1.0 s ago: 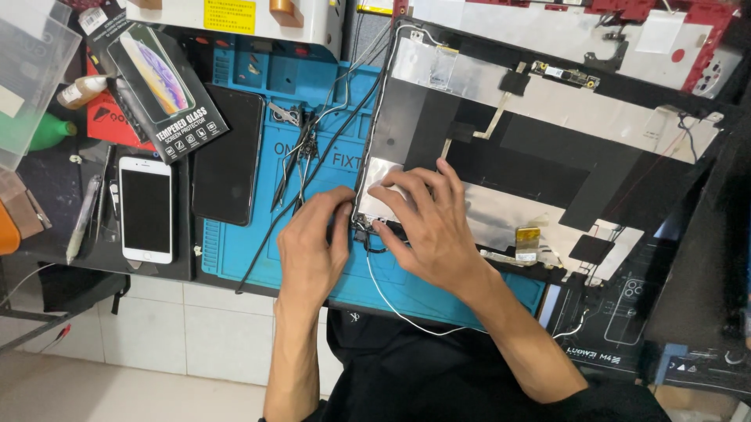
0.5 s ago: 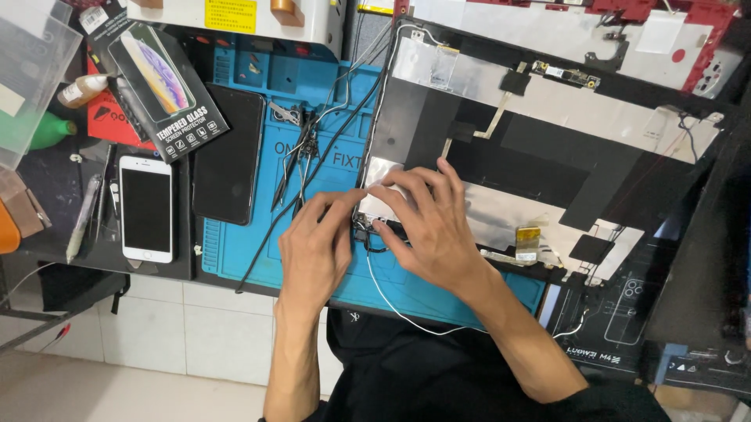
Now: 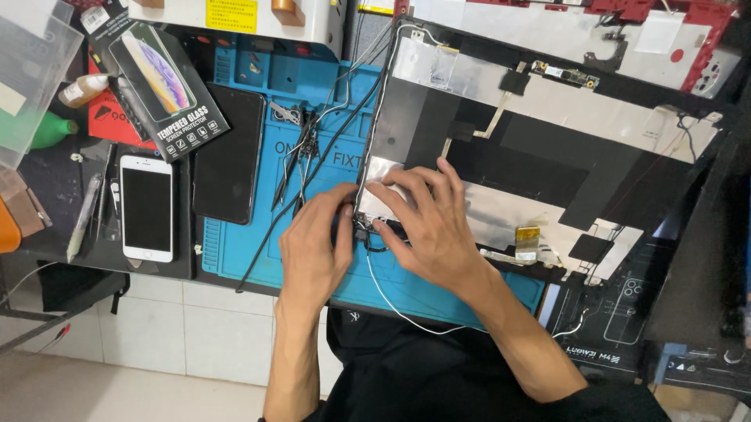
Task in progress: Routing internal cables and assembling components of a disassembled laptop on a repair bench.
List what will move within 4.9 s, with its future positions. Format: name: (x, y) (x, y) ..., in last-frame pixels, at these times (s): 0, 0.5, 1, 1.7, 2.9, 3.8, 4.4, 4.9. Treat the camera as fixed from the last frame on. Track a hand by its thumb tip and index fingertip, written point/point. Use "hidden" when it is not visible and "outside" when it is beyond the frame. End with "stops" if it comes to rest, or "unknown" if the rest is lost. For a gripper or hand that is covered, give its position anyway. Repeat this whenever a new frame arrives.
thin white antenna cable: (358, 211) (359, 211) (358, 209) (359, 208) (362, 186) (363, 185) (363, 188) (368, 262)
left hand: (347, 206)/(351, 186) (347, 212)/(359, 188) (348, 208)/(351, 187) (349, 209)/(350, 186) (364, 193)/(353, 189) (363, 194)/(362, 186) (359, 196)/(355, 188) (366, 167)/(358, 142)
right hand: (377, 225)/(371, 186) (376, 225)/(372, 187) (378, 226)/(365, 181) (377, 226)/(373, 171) (377, 223)/(382, 192) (378, 222)/(379, 190) (376, 223)/(374, 185) (377, 226)/(374, 180)

